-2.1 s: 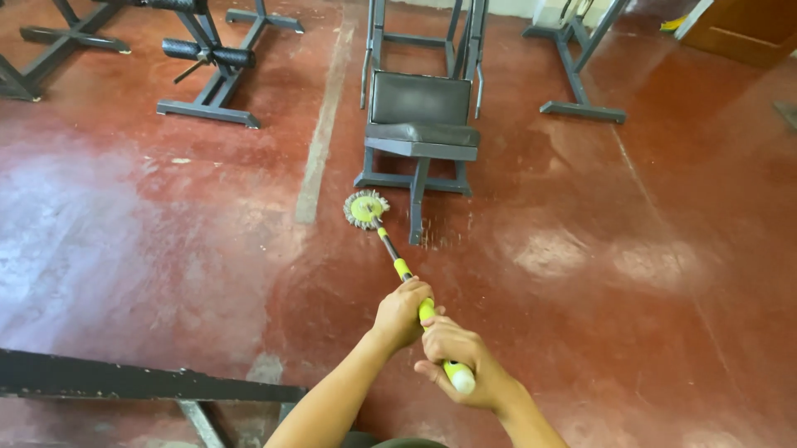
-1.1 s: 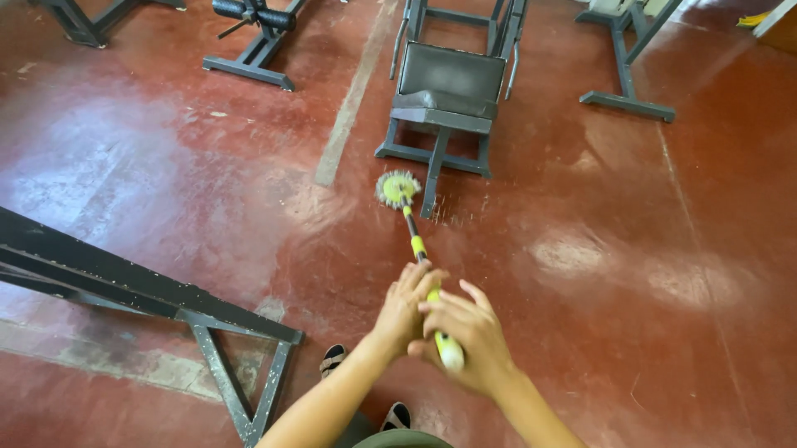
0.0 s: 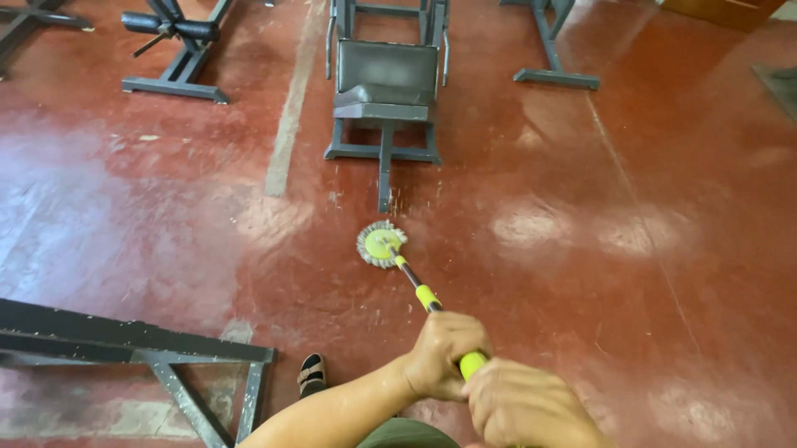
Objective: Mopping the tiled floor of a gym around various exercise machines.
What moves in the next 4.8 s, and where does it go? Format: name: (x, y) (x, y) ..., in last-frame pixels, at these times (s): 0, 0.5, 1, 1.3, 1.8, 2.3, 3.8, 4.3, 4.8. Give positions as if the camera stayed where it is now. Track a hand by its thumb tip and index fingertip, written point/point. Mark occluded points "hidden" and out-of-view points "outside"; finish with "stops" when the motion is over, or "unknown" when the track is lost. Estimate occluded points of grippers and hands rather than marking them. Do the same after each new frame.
lime-green spin mop with round head: (426, 296) (434, 246) (437, 251) (436, 223) (442, 249) (440, 226) (445, 244) (450, 309) (356, 270)
left hand: (494, 377)/(482, 362) (454, 293)/(455, 292) (446, 324)/(459, 270) (416, 309)/(422, 261) (434, 346)/(446, 281) (409, 332)/(411, 278) (417, 337)/(424, 285) (493, 344)/(472, 351) (393, 291)/(381, 302)
right hand: (473, 424)/(497, 445) (425, 341)/(442, 341) (427, 343)/(450, 354) (427, 286)/(445, 289) (445, 333)/(460, 335) (426, 293)/(439, 294) (429, 325)/(445, 320) outside (386, 404)/(418, 394)

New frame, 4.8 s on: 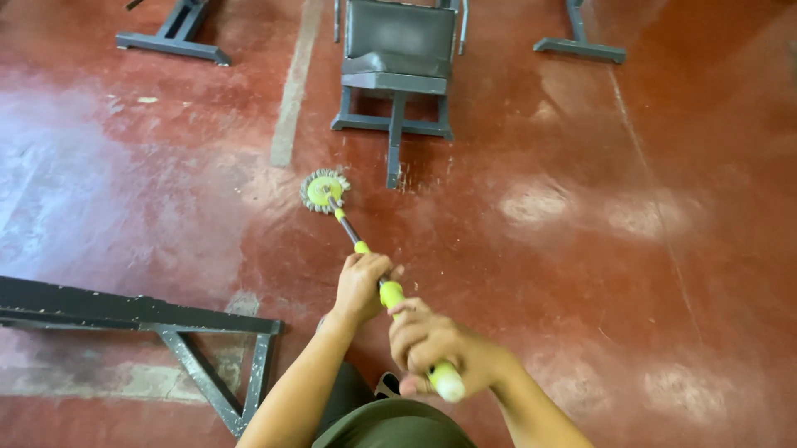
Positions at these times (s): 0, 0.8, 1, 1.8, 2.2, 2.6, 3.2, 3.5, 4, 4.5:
lime-green spin mop with round head: (362, 249) (255, 89) (229, 59) outside outside outside outside outside outside outside
left hand: (398, 271)/(385, 281) (281, 143)/(287, 138) (266, 125)/(263, 112) (271, 67)/(274, 42) (266, 34)/(267, 23) outside outside outside outside outside
right hand: (397, 391)/(429, 380) (238, 148)/(253, 142) (194, 122)/(211, 116) (254, 11)/(260, 7) outside outside outside outside outside outside

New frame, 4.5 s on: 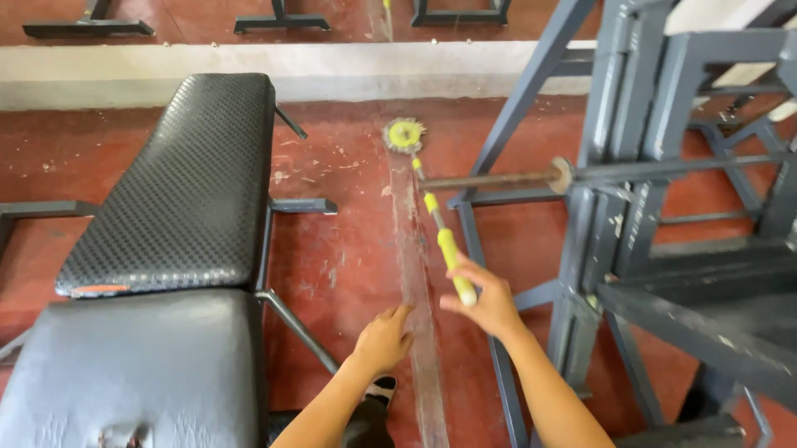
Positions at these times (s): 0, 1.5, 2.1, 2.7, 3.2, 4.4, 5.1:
lime-green spin mop with round head: (431, 203) (359, 210) (398, 326) outside (428, 367) (471, 345) (491, 396)
left hand: (406, 337)/(412, 305) (342, 368)/(336, 332) (422, 387)/(423, 343) outside outside (485, 399)/(496, 375) (500, 438)/(494, 435)
right hand: (445, 307)/(450, 280) (373, 290)/(378, 283) outside outside outside outside outside

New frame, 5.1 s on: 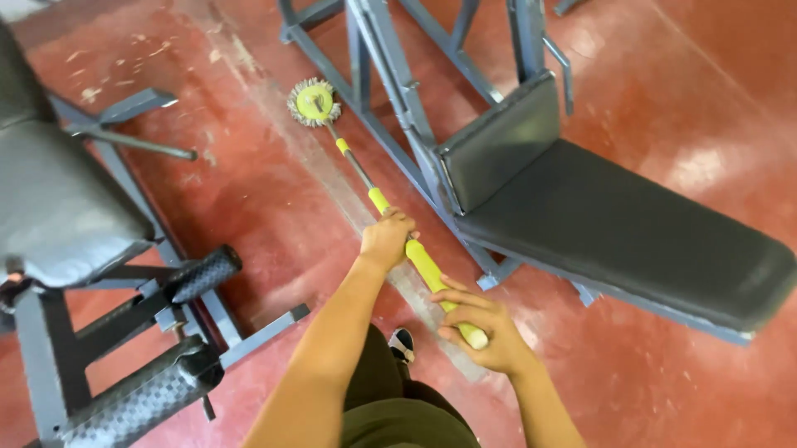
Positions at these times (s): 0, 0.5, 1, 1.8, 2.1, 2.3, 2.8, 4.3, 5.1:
lime-green spin mop with round head: (379, 200) (251, 252) (307, 225) (455, 329) (363, 332) (347, 331) (510, 350) (585, 440) outside
left hand: (414, 234)/(409, 235) (305, 286)/(304, 271) (365, 241)/(361, 239) (492, 330)/(480, 336) (396, 330)/(396, 331) (373, 318)/(362, 306) (517, 334)/(511, 323) (579, 405)/(581, 395) outside
right hand: (443, 338)/(449, 333) (345, 348)/(349, 340) (426, 307)/(428, 304) outside (491, 437)/(489, 439) outside outside outside outside

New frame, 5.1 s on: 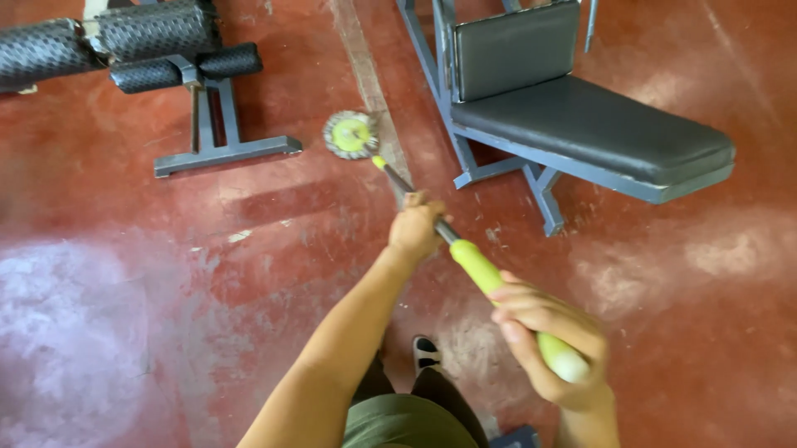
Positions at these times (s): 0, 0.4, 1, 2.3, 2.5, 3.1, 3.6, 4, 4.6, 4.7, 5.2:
lime-green spin mop with round head: (417, 203) (461, 229) (243, 283) (111, 277) (60, 283) outside outside outside outside outside outside
left hand: (442, 226)/(441, 217) (487, 251)/(488, 242) (279, 285)/(281, 277) (217, 280)/(193, 255) (188, 282)/(176, 262) (99, 140)/(92, 151) (5, 176)/outside outside outside outside outside
right hand: (507, 326)/(500, 326) (655, 360)/(650, 361) (354, 373)/(362, 371) (211, 318)/(214, 308) (176, 322)/(178, 312) (131, 163)/(117, 151) outside outside outside outside outside

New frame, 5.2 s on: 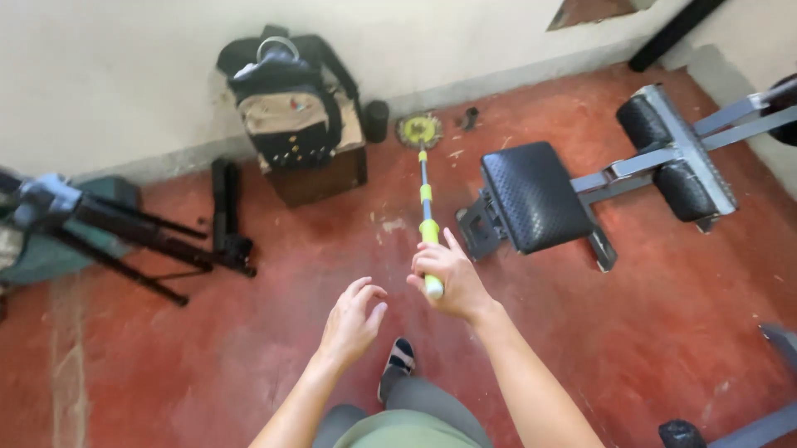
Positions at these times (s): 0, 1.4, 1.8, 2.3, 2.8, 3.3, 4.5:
lime-green spin mop with round head: (426, 194) (282, 167) (262, 235) outside outside (410, 327) (332, 380)
left hand: (383, 308)/(386, 297) (278, 241)/(280, 236) (254, 318)/(256, 312) outside outside (359, 370)/(365, 370) (250, 433)/(266, 424)
right hand: (411, 274)/(424, 276) (179, 250)/(201, 255) (118, 351)/(153, 353) outside outside (287, 375)/(297, 392) (132, 393)/(139, 411)

